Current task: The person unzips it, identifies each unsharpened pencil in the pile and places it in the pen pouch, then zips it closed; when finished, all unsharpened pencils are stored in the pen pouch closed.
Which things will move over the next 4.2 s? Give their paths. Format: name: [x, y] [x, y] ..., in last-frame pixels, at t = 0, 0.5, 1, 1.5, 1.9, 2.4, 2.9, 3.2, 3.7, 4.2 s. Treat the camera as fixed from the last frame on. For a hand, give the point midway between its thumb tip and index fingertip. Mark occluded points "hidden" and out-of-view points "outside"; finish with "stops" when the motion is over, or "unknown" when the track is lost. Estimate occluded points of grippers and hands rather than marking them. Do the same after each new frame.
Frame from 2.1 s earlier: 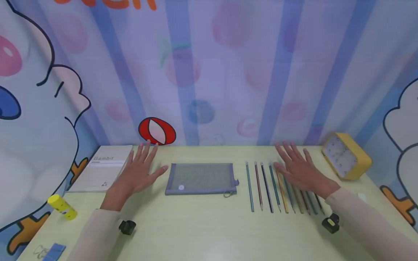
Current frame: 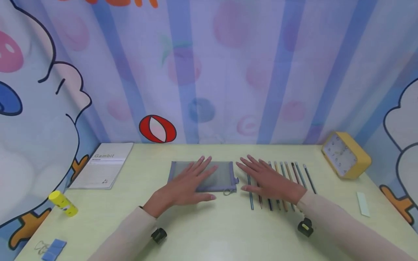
grey mesh zipper pen pouch: [202, 177] [202, 177] [202, 177] [201, 176] [200, 177] [199, 175] [199, 172] [198, 170] [200, 169] [202, 168]
left hand: [215, 177] [223, 180] [223, 186] [224, 185] [223, 184] [224, 177] [223, 172] [221, 166] [211, 166] [187, 167]
right hand: [237, 172] [232, 179] [229, 183] [230, 185] [229, 184] [230, 179] [229, 178] [229, 170] [233, 170] [234, 170]

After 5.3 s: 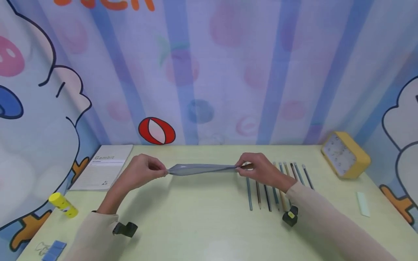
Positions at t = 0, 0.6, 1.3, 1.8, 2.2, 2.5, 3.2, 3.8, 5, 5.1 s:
grey mesh zipper pen pouch: [202, 169] [205, 167] [205, 168] [204, 168] [204, 170] [201, 176] stops
left hand: [169, 170] [177, 168] [191, 166] [194, 167] [195, 168] [196, 171] [200, 171] stops
right hand: [234, 167] [235, 165] [235, 167] [235, 165] [232, 163] [231, 160] [241, 156] [272, 146] [291, 166] [291, 167]

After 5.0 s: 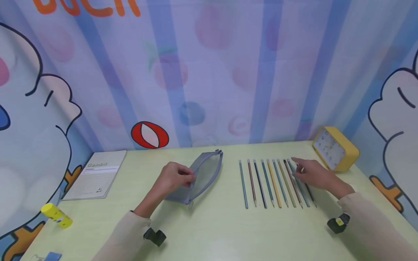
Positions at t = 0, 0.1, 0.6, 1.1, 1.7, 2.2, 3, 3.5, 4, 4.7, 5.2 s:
teal unsharpened pencil: [298, 183] [298, 183] [298, 183] [298, 183] [298, 181] [290, 171] [230, 187] [208, 179] [199, 182] hidden hidden
right hand: [285, 163] [284, 164] [284, 166] [283, 168] [284, 170] [279, 156] [223, 170] [208, 169] [205, 168] [207, 168] [227, 159]

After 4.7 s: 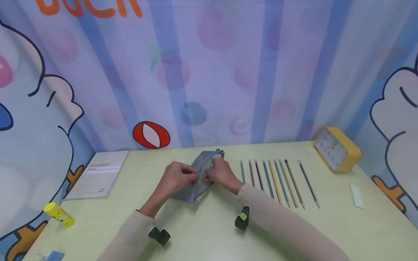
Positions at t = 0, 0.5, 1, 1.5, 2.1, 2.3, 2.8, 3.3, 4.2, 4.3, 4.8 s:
tan unsharpened pencil: [288, 183] [288, 183] [288, 183] [288, 183] [288, 183] [288, 183] [288, 183] [287, 183] [287, 183] [287, 183] [282, 176]
right hand: [208, 168] [228, 159] [264, 155] [281, 159] [278, 165] [278, 166] [277, 166] [277, 167] [275, 169] [275, 169] [271, 158]

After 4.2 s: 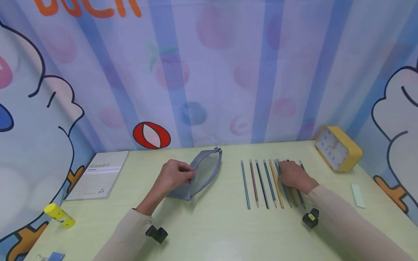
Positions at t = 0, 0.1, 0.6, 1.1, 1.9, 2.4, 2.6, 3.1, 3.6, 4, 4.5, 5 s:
tan unsharpened pencil: [287, 183] [287, 183] [282, 176] [264, 170] [209, 180] [198, 178] hidden hidden hidden hidden hidden hidden
right hand: [276, 169] [276, 169] [272, 158] [256, 154] [207, 163] [203, 159] [202, 159] [201, 161] [218, 162] [243, 161] [265, 161] [267, 165]

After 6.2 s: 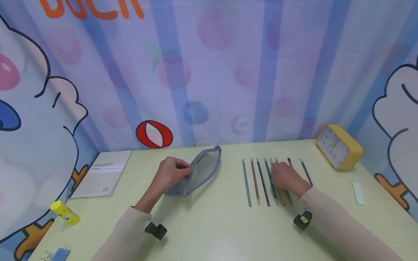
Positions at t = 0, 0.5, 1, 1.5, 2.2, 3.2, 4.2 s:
yellow unsharpened pencil: [278, 182] [278, 182] [276, 177] [254, 180] [217, 179] [202, 170] [198, 161]
right hand: [269, 172] [268, 174] [268, 166] [247, 166] [214, 166] [203, 159] [229, 164]

